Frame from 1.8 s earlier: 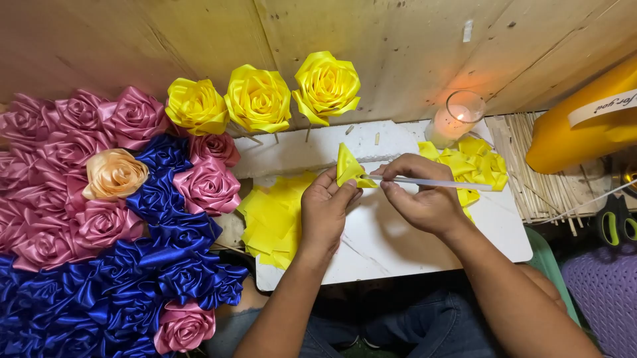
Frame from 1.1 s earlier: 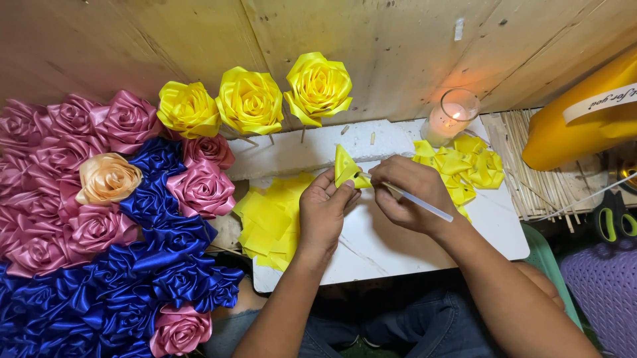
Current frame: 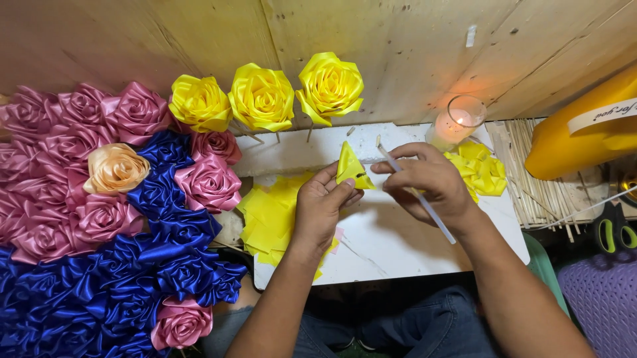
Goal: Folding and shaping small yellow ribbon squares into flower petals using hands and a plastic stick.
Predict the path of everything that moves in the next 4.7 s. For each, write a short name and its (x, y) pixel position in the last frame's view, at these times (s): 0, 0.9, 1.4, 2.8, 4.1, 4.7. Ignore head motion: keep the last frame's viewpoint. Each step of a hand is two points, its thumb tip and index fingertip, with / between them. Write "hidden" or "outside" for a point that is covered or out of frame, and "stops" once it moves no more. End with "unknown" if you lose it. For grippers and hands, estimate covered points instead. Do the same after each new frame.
translucent glue stick: (416, 194) (409, 180) (412, 173) (411, 174) stops
left hand: (353, 181)/(348, 161) (362, 185)/(347, 158) (361, 182)/(346, 158) (367, 187)/(346, 155) (364, 190)/(329, 151) (368, 188)/(341, 155)
right hand: (386, 181)/(386, 189) (368, 189)/(382, 164) (369, 184)/(386, 159) (367, 183)/(384, 159) (366, 183)/(382, 163) (365, 184)/(380, 163)

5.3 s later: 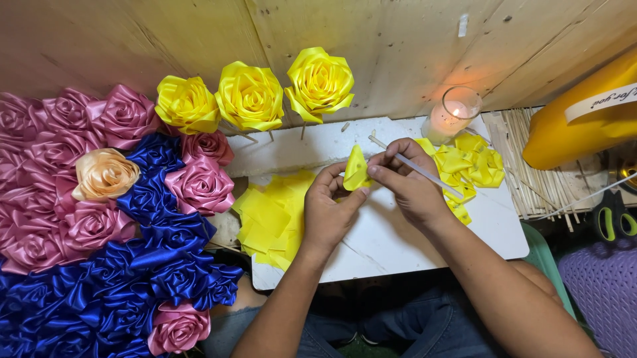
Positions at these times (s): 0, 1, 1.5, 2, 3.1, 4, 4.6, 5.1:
translucent glue stick: (416, 167) (417, 166) (415, 167) (410, 186) (428, 159) (424, 157) (421, 160) (415, 164)
yellow ribbon petal: (356, 170) (354, 175) (355, 177) (359, 181) (369, 191) (367, 200) stops
left hand: (370, 189)/(353, 163) (353, 175)/(353, 165) (355, 175)/(355, 164) (353, 176)/(354, 167) (367, 187)/(369, 180) (362, 189)/(365, 177) (361, 186)/(362, 190) (358, 185)/(363, 189)
right hand: (369, 171)/(388, 153) (375, 172)/(373, 165) (372, 167)/(370, 163) (374, 171)/(368, 168) (372, 179)/(381, 162) (370, 184)/(378, 160) (369, 184)/(377, 160) (367, 190)/(374, 156)

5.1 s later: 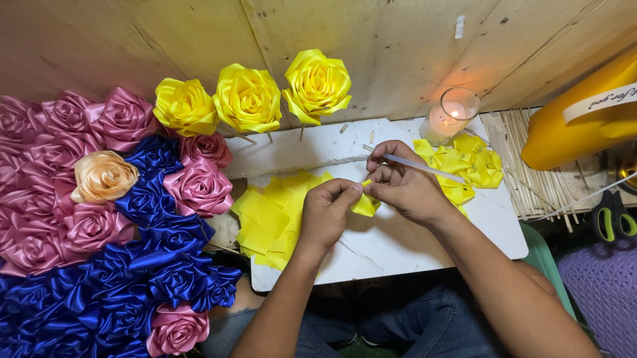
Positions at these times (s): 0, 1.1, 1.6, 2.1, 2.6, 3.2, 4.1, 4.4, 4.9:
translucent glue stick: (415, 165) (419, 171) (453, 175) (481, 139) (481, 141) (460, 147) (414, 170) (406, 182) (549, 104)
yellow ribbon petal: (364, 201) (356, 190) (415, 185) hidden hidden hidden hidden hidden hidden
yellow ribbon square: hidden hidden hidden hidden hidden hidden (331, 178) (360, 189) (365, 182)
left hand: (357, 185)/(363, 190) (351, 183)/(357, 184) (305, 168)/(312, 158) (315, 179)/(309, 177) (329, 212)/(309, 179) (329, 215)/(329, 202) (333, 166)/(325, 162) (352, 188)/(352, 183) (360, 183)/(353, 203)
right hand: (366, 191)/(373, 157) (371, 187)/(385, 153) (423, 178)/(421, 167) (436, 140)/(427, 133) (434, 147)/(431, 139) (421, 155)/(415, 144) (381, 175)/(380, 160) (372, 181)/(382, 165) (510, 92)/(517, 89)

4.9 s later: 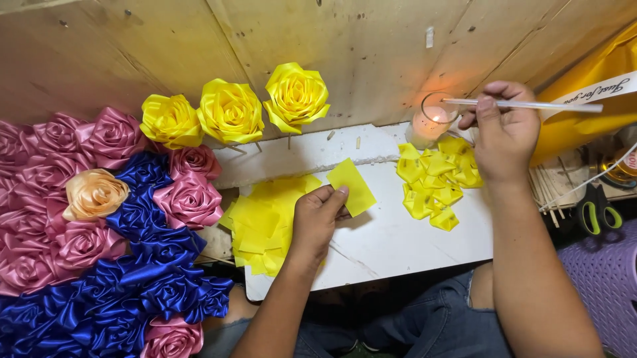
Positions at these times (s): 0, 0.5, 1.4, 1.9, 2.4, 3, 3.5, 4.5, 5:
translucent glue stick: (522, 104) (500, 101) (497, 101) (456, 147) (394, 190) (429, 170) (372, 202) (387, 176) (388, 175)
yellow ribbon square: (351, 187) (353, 188) (353, 187) (341, 176) (331, 173) (325, 171) (323, 173) (327, 174) (330, 176)
left hand: (347, 188)/(341, 208) (347, 189)/(346, 206) (347, 189)/(348, 204) (334, 183)/(342, 194) (326, 179)/(333, 193) (318, 178)/(325, 188) (324, 180)/(327, 190) (345, 184)/(337, 175) (343, 186)/(330, 169)
right hand: (485, 95)/(491, 91) (470, 101)/(470, 107) (469, 103)/(467, 109) (399, 150)/(411, 147) (355, 197)/(355, 196) (384, 174)/(377, 173) (346, 190)/(339, 192) (349, 180)/(365, 162) (347, 182)/(365, 160)

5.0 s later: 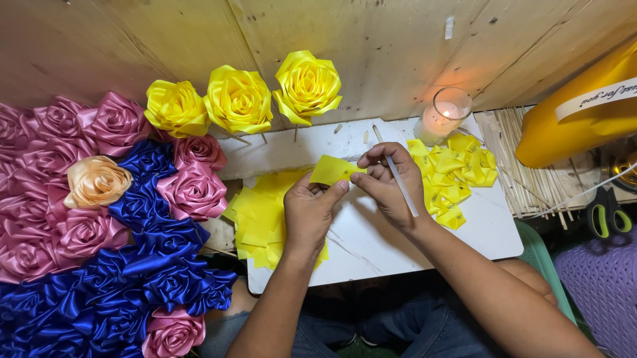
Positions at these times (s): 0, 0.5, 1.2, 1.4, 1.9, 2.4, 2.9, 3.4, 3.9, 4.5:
translucent glue stick: (395, 171) (392, 171) (399, 177) (405, 174) (408, 184) (400, 190) (404, 174) (391, 189) (386, 196) (393, 188)
yellow ribbon square: (335, 171) (348, 180) (349, 184) (341, 183) (345, 196) (343, 199) (348, 193) (348, 195) (350, 203) (353, 203)
left hand: (349, 181)/(336, 163) (353, 191)/(335, 167) (342, 180)/(345, 176) (332, 174)/(332, 164) (339, 177)/(337, 169) (341, 181)/(340, 168) (339, 179)/(340, 168) (340, 188)/(344, 175) (350, 188)/(353, 187) (349, 187)/(353, 185)
right hand: (353, 178)/(373, 155) (355, 184)/(370, 152) (361, 178)/(377, 160) (386, 157)/(375, 137) (359, 181)/(358, 170) (357, 180)/(352, 174) (376, 163)/(372, 146) (366, 180)/(364, 173) (363, 184)/(357, 182) (363, 185)/(359, 177)

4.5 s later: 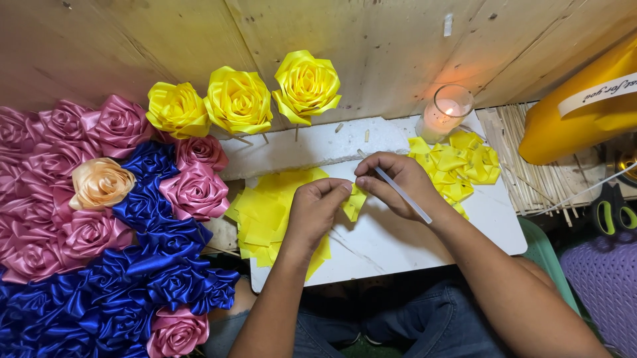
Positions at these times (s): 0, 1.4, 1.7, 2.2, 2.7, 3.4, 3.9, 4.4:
translucent glue stick: (394, 186) (390, 186) (393, 183) (395, 176) (547, 108) (515, 96) (512, 97) (473, 124)
yellow ribbon square: (354, 202) (356, 196) (356, 194) (359, 191) (355, 182) (360, 180) (358, 177) (347, 170)
left hand: (350, 185)/(354, 184) (344, 180)/(352, 184) (345, 175)/(360, 185) (349, 180)/(354, 183) (341, 177)/(351, 178) (351, 183)/(355, 175) (361, 189)/(354, 172) (349, 183)/(343, 165)
right hand: (364, 183)/(360, 176) (360, 187)/(356, 167) (362, 187)/(358, 162) (365, 182)/(364, 151) (492, 96)/(483, 95) (474, 103)/(472, 98) (474, 103)/(472, 100) (418, 139)/(432, 126)

